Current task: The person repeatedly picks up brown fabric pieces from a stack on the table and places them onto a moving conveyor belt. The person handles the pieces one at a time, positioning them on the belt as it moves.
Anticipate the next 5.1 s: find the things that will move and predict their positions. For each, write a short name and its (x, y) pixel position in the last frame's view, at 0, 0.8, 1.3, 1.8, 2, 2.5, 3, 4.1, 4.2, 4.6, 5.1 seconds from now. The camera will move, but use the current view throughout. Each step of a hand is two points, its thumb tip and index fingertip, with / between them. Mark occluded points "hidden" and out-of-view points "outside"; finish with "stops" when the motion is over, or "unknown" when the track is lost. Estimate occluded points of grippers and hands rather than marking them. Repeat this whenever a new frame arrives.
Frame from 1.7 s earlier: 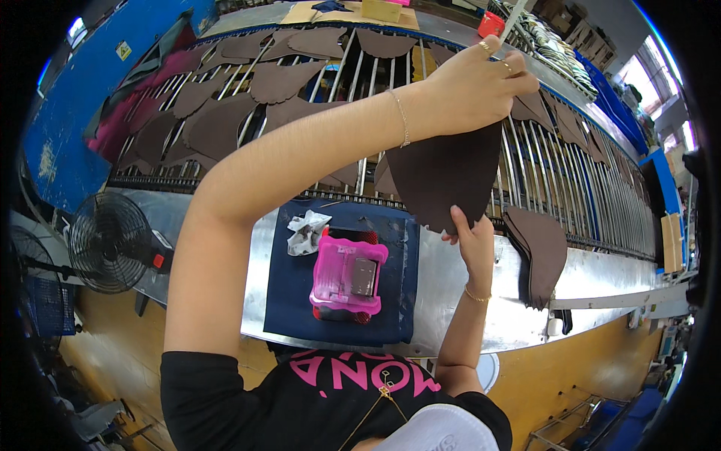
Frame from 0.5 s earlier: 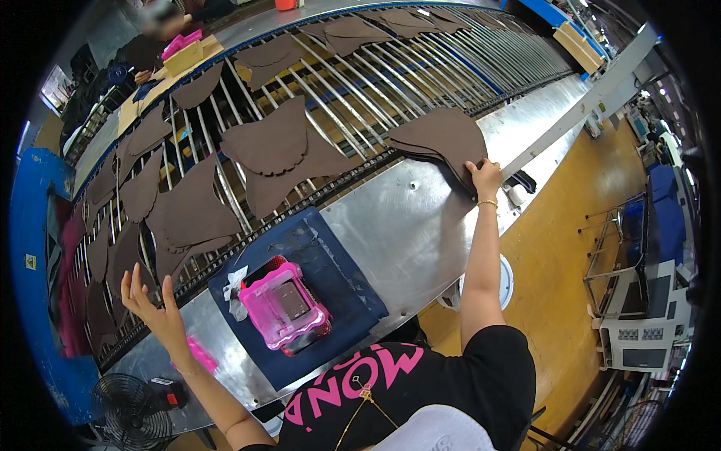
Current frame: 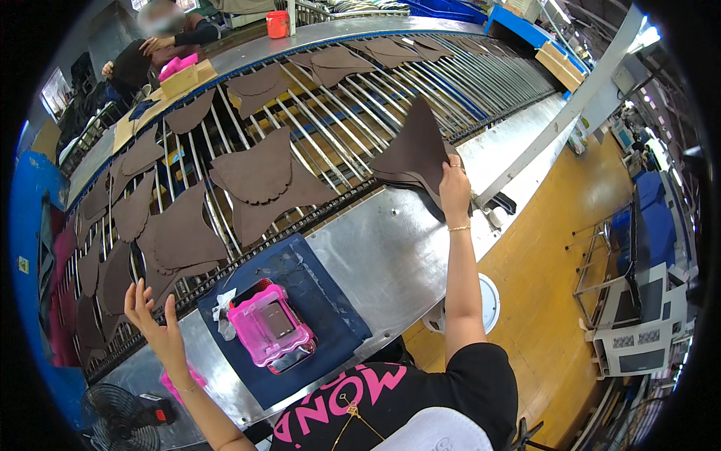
brown scalloped fabric piece: (417, 149) (171, 330) (269, 311) (442, 225) (374, 248) (188, 165) (184, 169) (168, 189) stops
brown scalloped fabric piece: hidden (298, 267) (298, 267) (298, 267) (298, 267) (298, 267) (298, 267) (316, 144) (206, 203) (185, 261) (243, 324)
left hand: (167, 298)/(141, 280) (131, 381)/(128, 374) (206, 349)/(203, 344) (305, 307)/(296, 264) (313, 272)/(304, 232) (197, 194)/(194, 189) (189, 178)/(193, 179) (202, 269)/(200, 252) (211, 263)/(198, 236) (132, 347)/(134, 343) (209, 342)/(205, 342)
right hand: (444, 166)/(447, 160) (261, 314)/(245, 306) (341, 292)/(325, 289) (491, 221)/(489, 215) (458, 195)/(450, 190) (466, 157)/(468, 155) (467, 191)/(472, 193) (426, 157)/(426, 158) (394, 167)/(394, 168) (277, 300)/(267, 284) (351, 281)/(345, 282)

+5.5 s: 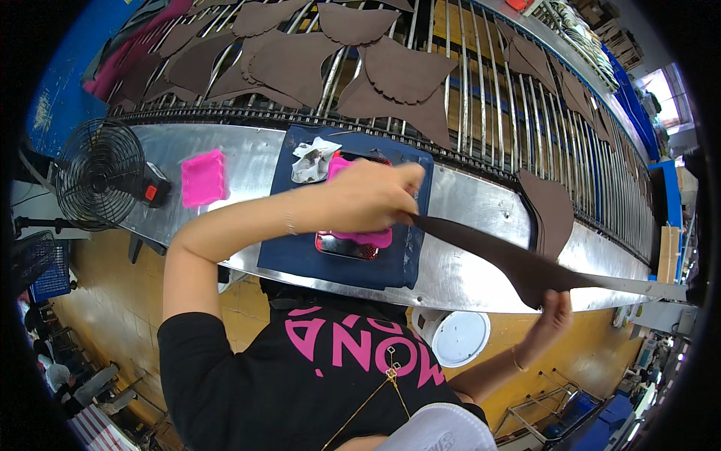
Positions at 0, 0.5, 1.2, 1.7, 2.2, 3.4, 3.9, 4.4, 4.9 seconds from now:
brown scalloped fabric piece: (513, 259) (514, 123) (421, 86) stops
brown scalloped fabric piece: (548, 210) (548, 210) (548, 216) (592, 161) (371, 83) (532, 144) (477, 114) stops
brown scalloped fabric piece: hidden hidden hidden (552, 217) (552, 217) (552, 217) (552, 217) (547, 216) (538, 234)
stack of brown fabric pieces: (545, 214) (545, 214) (545, 214) (545, 214) (545, 214) (545, 214) (545, 214) (543, 220) (530, 238)
left hand: (404, 225)/(411, 210) (463, 89)/(450, 74) (390, 91)/(374, 77) (432, 89)/(421, 67) (208, 109)/(211, 100) (376, 120)/(382, 107) (266, 122)/(271, 109) (284, 121)/(288, 109) (270, 125)/(274, 112)
right hand: (548, 291)/(549, 284) (584, 244)/(589, 239) (550, 252)/(558, 261) (595, 241)/(597, 238) (395, 196)/(398, 185) (516, 198)/(522, 188) (522, 181)/(522, 188) (540, 251)/(547, 272) (534, 280)/(537, 293)

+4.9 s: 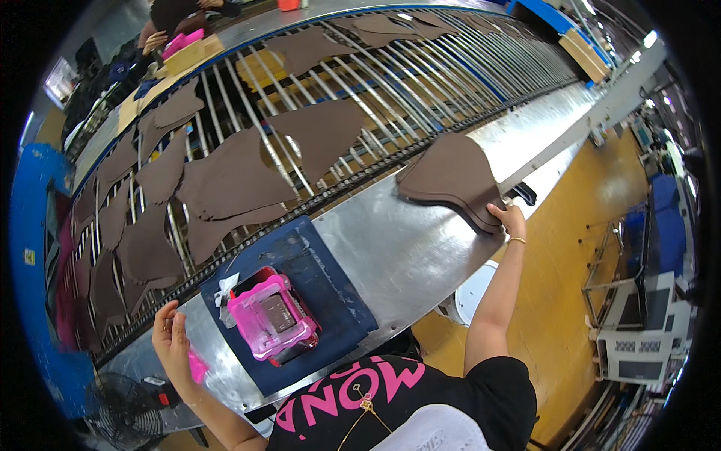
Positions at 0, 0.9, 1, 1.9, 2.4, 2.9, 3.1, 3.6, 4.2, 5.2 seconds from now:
brown scalloped fabric piece: (453, 174) (406, 119) (389, 110) (247, 295) (403, 204) (326, 140) (310, 147) stops
brown scalloped fabric piece: hidden (445, 194) (445, 194) (445, 194) (445, 194) (445, 194) (445, 194) (449, 181) (433, 168) (161, 286)
stack of brown fabric pieces: (451, 182) (442, 206) stops
left hand: (179, 314)/(175, 301) (207, 292)/(188, 266) (209, 288)/(180, 259) (197, 350)/(191, 346) (295, 279)/(288, 252) (185, 318)/(159, 293) (177, 328)/(154, 306) (203, 302)/(182, 276) (218, 300)/(196, 271) (141, 372)/(134, 362)
right hand: (488, 207)/(502, 212) (491, 148)/(490, 139) (485, 146)/(481, 137) (335, 278)/(325, 274) (471, 189)/(470, 186) (386, 129)/(387, 122) (390, 130)/(398, 120) (480, 194)/(500, 193) (497, 157)/(499, 150) (250, 306)/(254, 299)

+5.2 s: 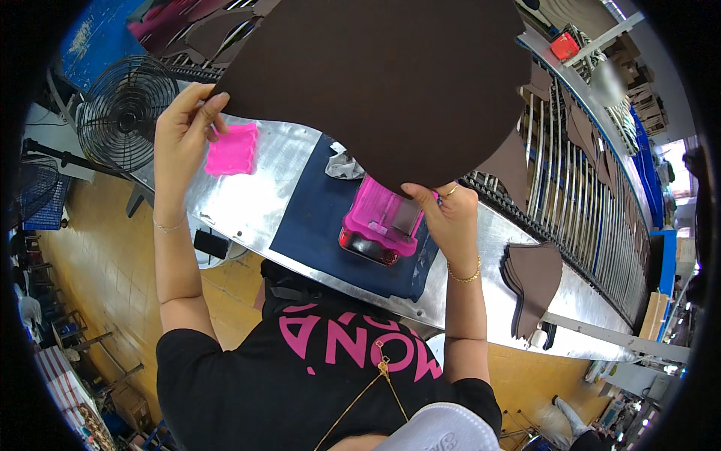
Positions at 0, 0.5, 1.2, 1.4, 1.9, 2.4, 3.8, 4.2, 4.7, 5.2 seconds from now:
brown scalloped fabric piece: (383, 85) (419, 156) (569, 233) (539, 180) (510, 125) (480, 113) stops
brown scalloped fabric piece: (535, 280) (535, 280) (535, 280) (535, 280) (535, 280) (535, 280) (476, 101) (392, 153) (527, 266) (541, 229)
left hand: (223, 103)/(227, 89) (295, 142)/(300, 131) (553, 161)/(556, 165) (593, 150)/(589, 146) (541, 94)/(576, 83) (372, 74)/(389, 28) (317, 65)/(324, 67) (273, 136)/(268, 133) (420, 229)/(426, 218) (511, 186)/(519, 174)
right hand: (407, 187)/(413, 187) (448, 230)/(451, 223) (568, 303)/(573, 294) (540, 230)/(544, 222) (514, 156)/(512, 154) (535, 215)/(534, 224) (466, 207)/(476, 200) (435, 218)/(438, 210) (530, 312)/(535, 306) (609, 242)/(609, 234)

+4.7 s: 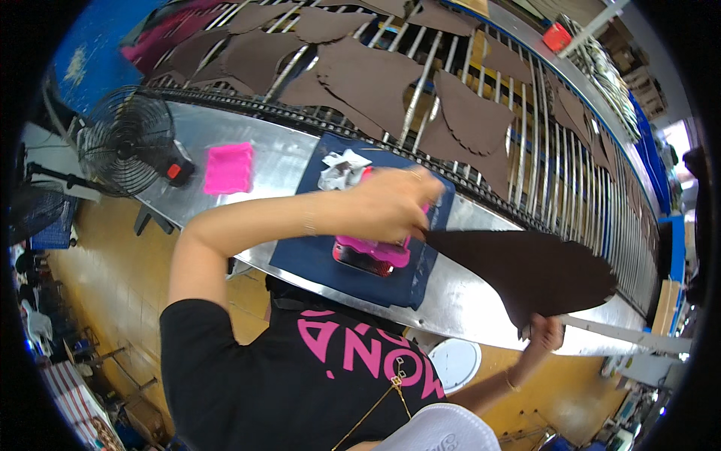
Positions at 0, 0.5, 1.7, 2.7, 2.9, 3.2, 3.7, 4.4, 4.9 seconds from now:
brown scalloped fabric piece: (530, 271) (541, 232) (431, 57) (425, 51) stops
brown scalloped fabric piece: (542, 285) (542, 285) (542, 285) (539, 281) (550, 282) (575, 184) (415, 118) (544, 277) (537, 167)
left hand: (416, 238)/(422, 227) (507, 190)/(515, 178) (406, 46)/(391, 47) (401, 122)/(403, 112) (419, 141)/(422, 130) (470, 175)/(477, 143) (256, 97)/(262, 86) (442, 238)/(455, 219) (500, 119)/(497, 112)
right hand: (534, 317)/(540, 311) (611, 242)/(611, 234) (556, 318)/(562, 318) (537, 317)/(551, 324) (563, 317)/(568, 318) (587, 287)/(586, 273) (419, 218)/(422, 212) (552, 329)/(556, 323) (586, 299)/(596, 296)

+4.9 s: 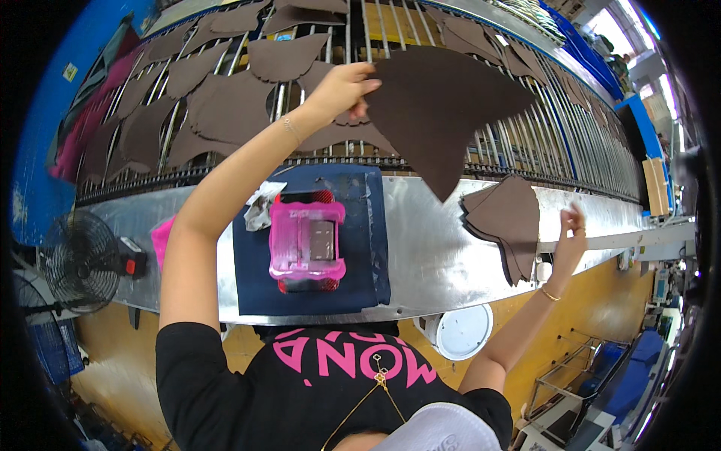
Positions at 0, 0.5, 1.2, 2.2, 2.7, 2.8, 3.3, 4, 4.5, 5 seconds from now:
brown scalloped fabric piece: (442, 109) (359, 101) (340, 100) stops
brown scalloped fabric piece: (508, 220) (505, 210) (541, 125) (335, 228) (502, 214) (499, 156) (437, 100) (431, 104) stops
brown scalloped fabric piece: hidden hidden (499, 220) (499, 220) (499, 220) (499, 220) (499, 220) (511, 210) (460, 218) (238, 162)
left hand: (377, 83)/(374, 76) (320, 101)/(312, 97) (370, 136)/(368, 106) (230, 225)/(232, 220) (361, 196)/(364, 175) (336, 177)/(336, 152) (222, 189)/(222, 170) (258, 182)/(262, 156) (314, 155)/(315, 137) (140, 229)/(140, 220)
right hand: (559, 212)/(569, 204) (516, 249)/(532, 250) (560, 206)/(560, 200) (401, 250)/(390, 238) (502, 245)/(506, 244) (493, 212)/(498, 200) (432, 121)/(433, 120) (515, 244)/(527, 248) (549, 194)/(545, 174) (326, 227)/(320, 217)

